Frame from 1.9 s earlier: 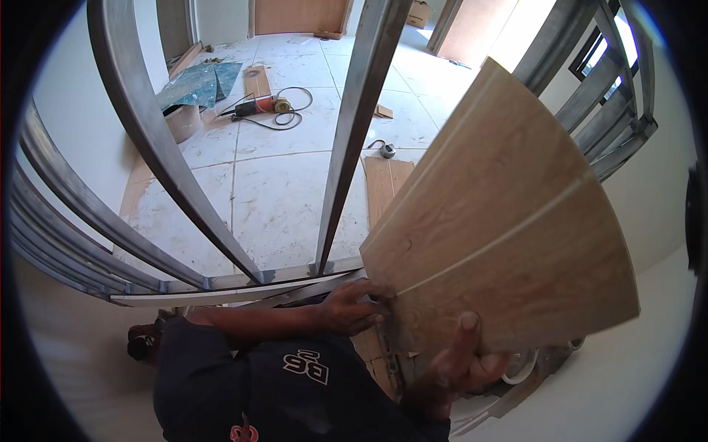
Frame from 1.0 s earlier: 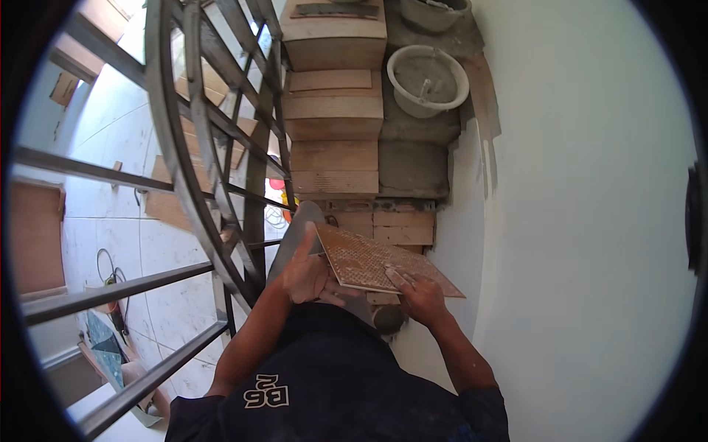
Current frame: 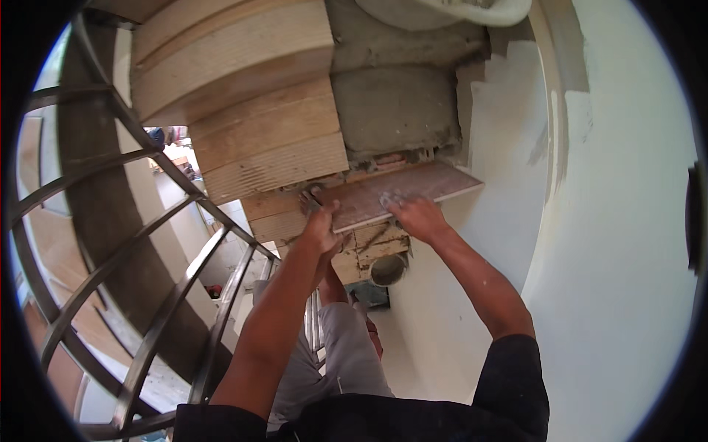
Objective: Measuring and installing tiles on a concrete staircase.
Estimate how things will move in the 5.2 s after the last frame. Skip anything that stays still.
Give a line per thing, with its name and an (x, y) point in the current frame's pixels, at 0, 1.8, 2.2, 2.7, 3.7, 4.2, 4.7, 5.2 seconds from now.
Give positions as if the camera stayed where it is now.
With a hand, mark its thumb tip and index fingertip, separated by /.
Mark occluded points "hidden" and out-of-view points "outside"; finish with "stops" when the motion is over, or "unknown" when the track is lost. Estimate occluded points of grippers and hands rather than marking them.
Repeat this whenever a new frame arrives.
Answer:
long wood-look tile: (396, 192) (397, 165) (394, 162) (397, 162) (398, 161) (403, 161) (394, 162) (394, 166)
left hand: (336, 201)/(342, 200) (316, 178)/(328, 175) (315, 174)/(331, 172) (320, 168)/(325, 174) (329, 169)/(332, 168) (334, 168)/(334, 167) (323, 169)/(331, 171) (322, 175)/(326, 174)
right hand: (399, 212)/(389, 204) (377, 175)/(374, 175) (382, 169)/(378, 167) (402, 168)/(417, 154) (397, 153)/(390, 155) (397, 154)/(393, 160) (391, 151)/(387, 152) (395, 162)/(385, 165)

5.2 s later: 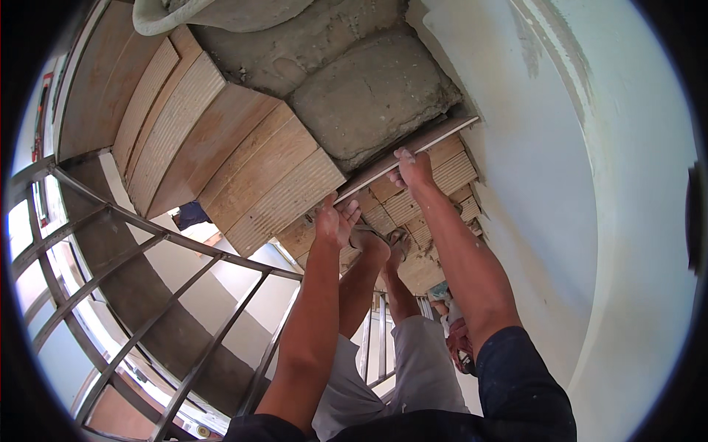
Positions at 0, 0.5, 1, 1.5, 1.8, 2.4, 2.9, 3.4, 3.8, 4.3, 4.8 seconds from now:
long wood-look tile: (406, 154) (419, 211) (459, 259) (461, 258) (440, 223) (429, 178) stops
spirit level: (345, 199) (345, 199) (379, 167) (362, 209) (360, 221) stops
left hand: (334, 194)/(341, 190) (354, 204)/(357, 205) (374, 189)/(367, 168) (345, 217)/(343, 204) (342, 228)/(336, 222) (376, 173)/(370, 178) (364, 178)/(365, 183) (361, 179)/(361, 184) (361, 184)/(365, 192) (360, 181)/(366, 191) (361, 178)/(365, 188)
right hand: (402, 149)/(395, 156) (422, 214)/(419, 217) (480, 273)/(475, 272) (485, 280)/(479, 277) (463, 235)/(457, 235) (445, 178)/(442, 178) (437, 174)/(432, 176) (431, 175)/(425, 179) stops

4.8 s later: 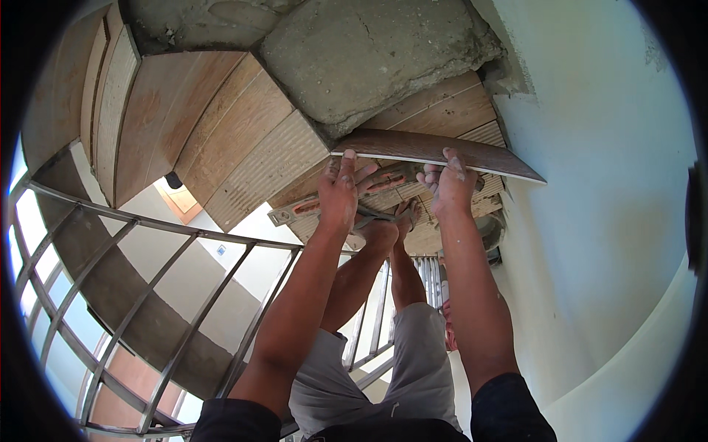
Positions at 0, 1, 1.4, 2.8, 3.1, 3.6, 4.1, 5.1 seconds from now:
long wood-look tile: (439, 151) (441, 151) (445, 153) (440, 153) (480, 169) (475, 246) (469, 269) (491, 267)
left hand: (349, 150)/(358, 159) (344, 148)/(348, 153) (343, 147)/(344, 151) (356, 149)/(364, 153) (364, 213)/(355, 197) (299, 307)/(262, 281) (286, 322)/(243, 297) (272, 320)/(247, 304)
right hand: (445, 149)/(439, 152) (444, 146)/(434, 150) (441, 144)/(429, 152) (455, 149)/(451, 148) (473, 167)/(472, 165) (510, 263)/(500, 260) (487, 295)/(496, 291) (461, 288)/(462, 265)

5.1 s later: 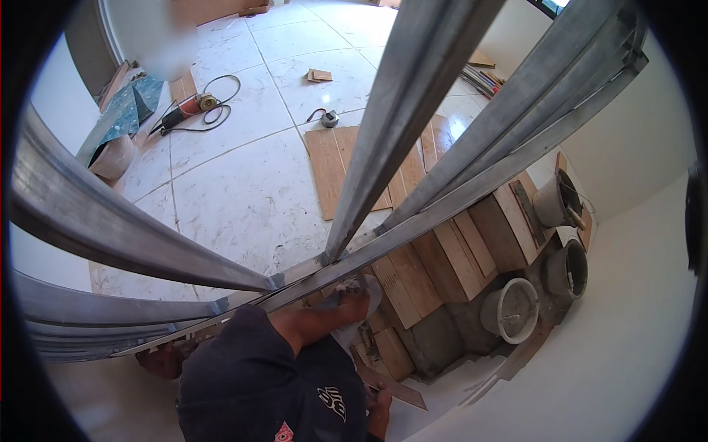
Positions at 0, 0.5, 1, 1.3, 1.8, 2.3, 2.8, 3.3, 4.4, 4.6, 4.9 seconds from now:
long wood-look tile: (393, 389) (389, 396) (375, 396) (374, 394) (367, 391) (372, 385) (366, 385) (358, 387) (343, 379) (344, 376) (352, 376)
wood-look tile: (340, 171) (340, 171) (340, 171) (340, 171) (340, 171) (340, 171) (340, 171) (341, 174) (323, 175) (313, 175) (327, 165)
left hand: (364, 308)/(364, 289) (364, 313)/(367, 292) (359, 314)/(362, 293) (359, 313)/(362, 295) (292, 221)/(308, 217) (330, 92)/(336, 102) (305, 168)/(291, 171) (317, 155)/(300, 134) (294, 135)/(299, 145) (281, 142)/(290, 147) (298, 127)/(300, 135)
right hand: (380, 383)/(377, 381) (377, 385)/(372, 381) (367, 390)/(362, 385) (367, 387)/(362, 383) (361, 385)/(357, 380) (371, 386)/(368, 383) (363, 381)/(361, 379) (357, 386)/(355, 384) (340, 376)/(342, 378) (340, 372)/(336, 371) (350, 375)/(349, 372)

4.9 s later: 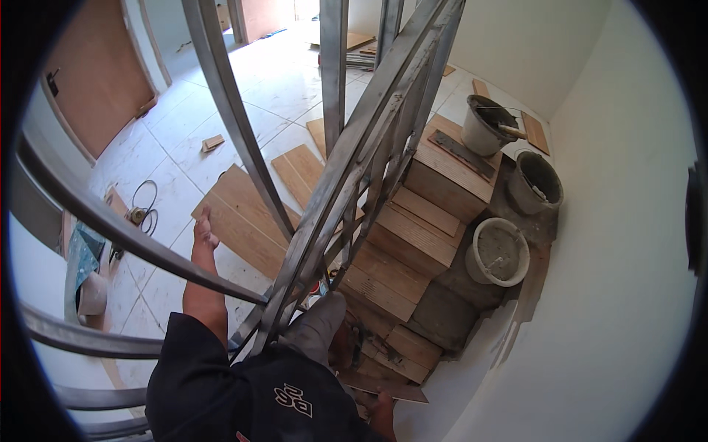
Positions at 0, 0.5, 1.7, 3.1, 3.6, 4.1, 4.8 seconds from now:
long wood-look tile: (382, 387) (393, 374) (423, 288) (402, 261) (407, 253) stops
wood-look tile: (246, 221) (218, 206) (168, 268) hidden hidden hidden (421, 358)
left hand: (207, 203)/(216, 206) (189, 173)/(186, 175) (111, 300)/(105, 300) unknown
right hand: (378, 387)/(377, 385) (391, 374)/(392, 373) (429, 284)/(421, 289) (409, 248)/(405, 255) (406, 244)/(400, 249) (376, 332)/(368, 328) (427, 380)/(415, 370)

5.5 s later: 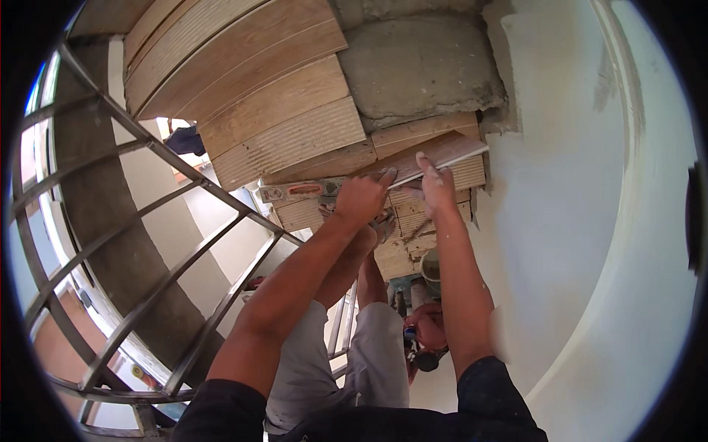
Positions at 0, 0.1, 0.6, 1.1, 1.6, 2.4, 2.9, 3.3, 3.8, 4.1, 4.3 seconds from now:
wood-look tile: (420, 161) (412, 158) (438, 173) (432, 163) (432, 160) (435, 162) (426, 162) (420, 213) (432, 307) (443, 294) (460, 295)
left hand: (379, 194)/(387, 172) (376, 187)/(386, 164) (371, 161)/(354, 156) (377, 145)/(371, 144) (372, 140)/(369, 145) (367, 136)/(364, 141) (354, 137)/(350, 140) (314, 200)/(310, 200) (304, 276)/(297, 261) (351, 331)/(344, 307) (398, 370)/(394, 322)
right hand: (418, 154)/(421, 157) (419, 155)/(421, 156) (457, 178)/(450, 176) (448, 161)/(439, 160) (446, 159)/(442, 159) (446, 158)/(437, 160) (425, 152)/(417, 151) (425, 217)/(418, 209) (431, 303)/(424, 293) (444, 300)/(439, 290) (436, 287)/(431, 268)

